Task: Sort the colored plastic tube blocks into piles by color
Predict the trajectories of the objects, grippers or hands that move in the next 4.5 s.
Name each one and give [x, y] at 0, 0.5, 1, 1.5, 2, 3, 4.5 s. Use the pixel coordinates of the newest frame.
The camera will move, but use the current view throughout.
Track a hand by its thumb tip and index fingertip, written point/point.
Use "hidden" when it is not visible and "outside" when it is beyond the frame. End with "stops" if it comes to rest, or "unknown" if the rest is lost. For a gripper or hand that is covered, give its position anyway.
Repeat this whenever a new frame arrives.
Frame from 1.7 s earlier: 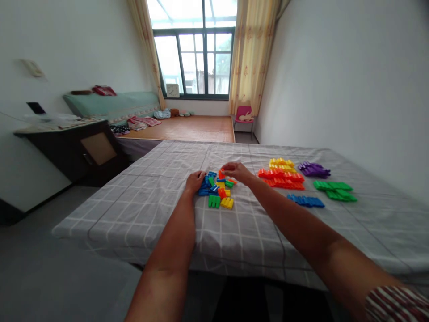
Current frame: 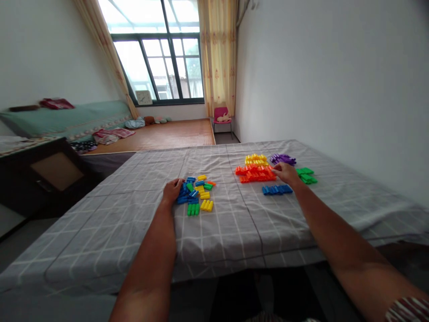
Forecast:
orange tube block: [211, 183] [211, 183] [233, 180] [275, 172] hidden hidden hidden
yellow tube block: [207, 206] [207, 206] [207, 206] [207, 206] [207, 206] [302, 174] [239, 157]
right hand: [272, 170]/[273, 171] [216, 181]/[209, 181] [236, 181]/[232, 176] [273, 173]/[277, 173] [259, 172]/[260, 173] [294, 177]/[294, 172] [237, 159]/[237, 154]

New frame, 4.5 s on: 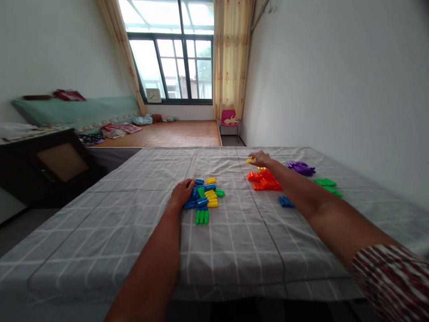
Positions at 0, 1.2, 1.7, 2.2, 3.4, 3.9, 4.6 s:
yellow tube block: [211, 181] [221, 179] [254, 163] hidden hidden hidden hidden
yellow tube block: [210, 194] [210, 194] [210, 194] [210, 194] [251, 167] hidden hidden
yellow tube block: [212, 203] [212, 203] [212, 203] [212, 203] [212, 203] [213, 215] [253, 164]
right hand: [250, 163]/[249, 157] [224, 182]/[218, 177] [252, 162]/[252, 157] [216, 204]/[211, 197] [255, 172]/[253, 166] [218, 219]/[211, 213] [248, 168]/[248, 164]

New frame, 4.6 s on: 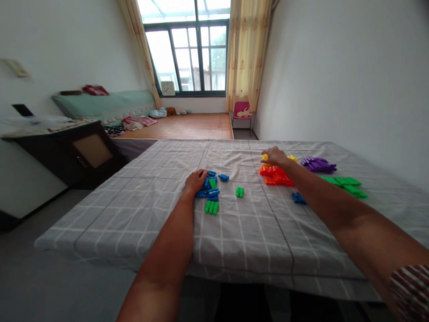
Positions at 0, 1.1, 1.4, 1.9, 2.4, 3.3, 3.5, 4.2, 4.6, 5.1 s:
blue tube block: [214, 192] [216, 193] [250, 197] [266, 191] [329, 193] [323, 194] hidden hidden hidden hidden
left hand: [206, 171]/[208, 173] [200, 168]/[204, 169] [202, 169]/[206, 171] [198, 178]/[199, 179] [191, 185]/[192, 183] stops
right hand: [259, 162]/[260, 157] [219, 198]/[215, 191] [257, 198]/[247, 194] [272, 199]/[267, 189] [329, 198]/[322, 189] [331, 193]/[323, 188] [323, 194]/[321, 185] [305, 208]/[297, 202] [301, 202]/[293, 193] [258, 175]/[254, 174]

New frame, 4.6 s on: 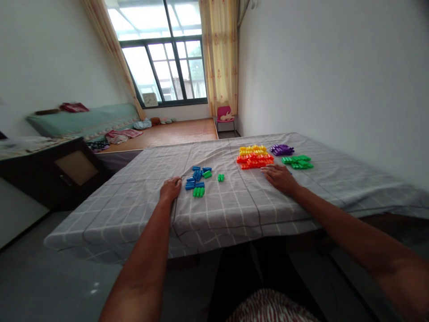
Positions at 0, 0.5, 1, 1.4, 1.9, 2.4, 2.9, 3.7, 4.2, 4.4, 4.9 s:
green three-tube block: [198, 192] [198, 192] [198, 192] [198, 192] [198, 192] [198, 192] [198, 192] [203, 193] [216, 191] [221, 191] [221, 191]
green two-tube block: [207, 174] [207, 174] [207, 174] [207, 174] [207, 174] [207, 174] [207, 174] [223, 174] stops
blue tube block: hidden hidden hidden hidden hidden [201, 187] [201, 187] [218, 186] [226, 185] stops
bunch of blue tube blocks: [196, 178] [196, 178] [196, 178] [196, 178] [196, 178] [196, 178] [205, 175] [214, 176] [219, 172] [222, 175] [215, 178]
left hand: [181, 180]/[183, 180] [180, 181]/[182, 180] [180, 180]/[182, 180] [180, 180]/[182, 179] [180, 181]/[182, 180] [180, 180]/[183, 179] [205, 168]/[207, 169] [210, 162]/[214, 166] [225, 174]/[222, 170] [220, 164]/[219, 161] [209, 165]/[211, 168]
right hand: [264, 176]/[259, 172] [235, 164]/[233, 164] [238, 164]/[236, 165] [242, 163]/[240, 164] [218, 170]/[214, 168] [223, 169]/[220, 172] [228, 165]/[224, 169] [231, 162]/[227, 166] [231, 164]/[227, 168] [231, 165]/[227, 168] [231, 168]/[225, 164]

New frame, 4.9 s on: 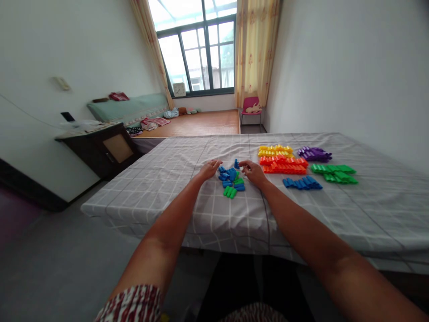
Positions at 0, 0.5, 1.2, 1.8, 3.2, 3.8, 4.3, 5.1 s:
blue tube block: [237, 165] [236, 165] [249, 170] [247, 169] hidden hidden hidden hidden
blue tube block: hidden hidden hidden hidden [231, 176] [251, 181] stops
left hand: [220, 162]/[224, 165] [209, 171]/[211, 167] [208, 170]/[210, 167] [207, 169]/[209, 166] stops
right hand: [245, 168]/[239, 163] [248, 170]/[243, 163] [251, 164]/[252, 164] [244, 174]/[245, 167] [232, 181]/[225, 177] [254, 176]/[251, 175] [248, 176]/[246, 177] [249, 179]/[246, 174]

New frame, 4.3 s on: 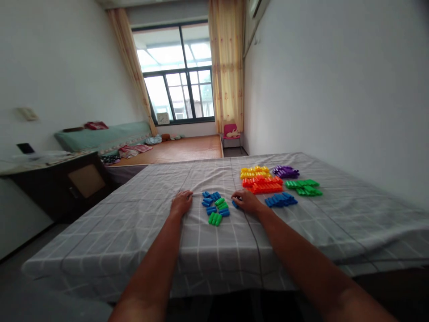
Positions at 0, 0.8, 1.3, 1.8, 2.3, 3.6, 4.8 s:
green two-tube block: [223, 207] [223, 207] [223, 207] [223, 207] [223, 207] [223, 207] [328, 181]
blue tube block: [235, 203] [237, 204] [243, 211] [260, 201] [260, 202] hidden hidden
right hand: [234, 199]/[232, 200] [235, 201]/[231, 197] [245, 215]/[241, 209] [262, 205]/[258, 200] [228, 217]/[222, 211] [248, 204]/[243, 194] [332, 181]/[332, 183]

